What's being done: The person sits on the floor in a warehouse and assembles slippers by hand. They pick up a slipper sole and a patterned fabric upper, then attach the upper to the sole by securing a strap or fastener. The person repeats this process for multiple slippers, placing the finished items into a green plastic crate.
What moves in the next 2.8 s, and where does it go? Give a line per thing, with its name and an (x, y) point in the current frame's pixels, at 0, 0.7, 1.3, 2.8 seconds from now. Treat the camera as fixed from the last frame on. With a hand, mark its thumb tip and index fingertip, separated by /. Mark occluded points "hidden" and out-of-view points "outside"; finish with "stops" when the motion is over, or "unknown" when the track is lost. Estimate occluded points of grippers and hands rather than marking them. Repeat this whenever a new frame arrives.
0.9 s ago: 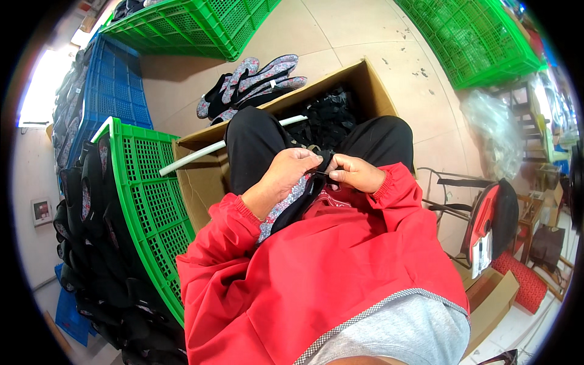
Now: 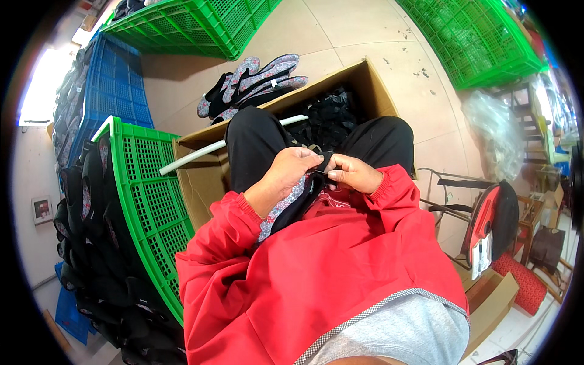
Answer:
black slipper with floral insole and strap: (292, 201) (292, 200) (291, 199) (294, 187)
left hand: (319, 157)/(321, 163) (319, 156)/(321, 162) (319, 156)/(320, 162) (295, 180)/(299, 176)

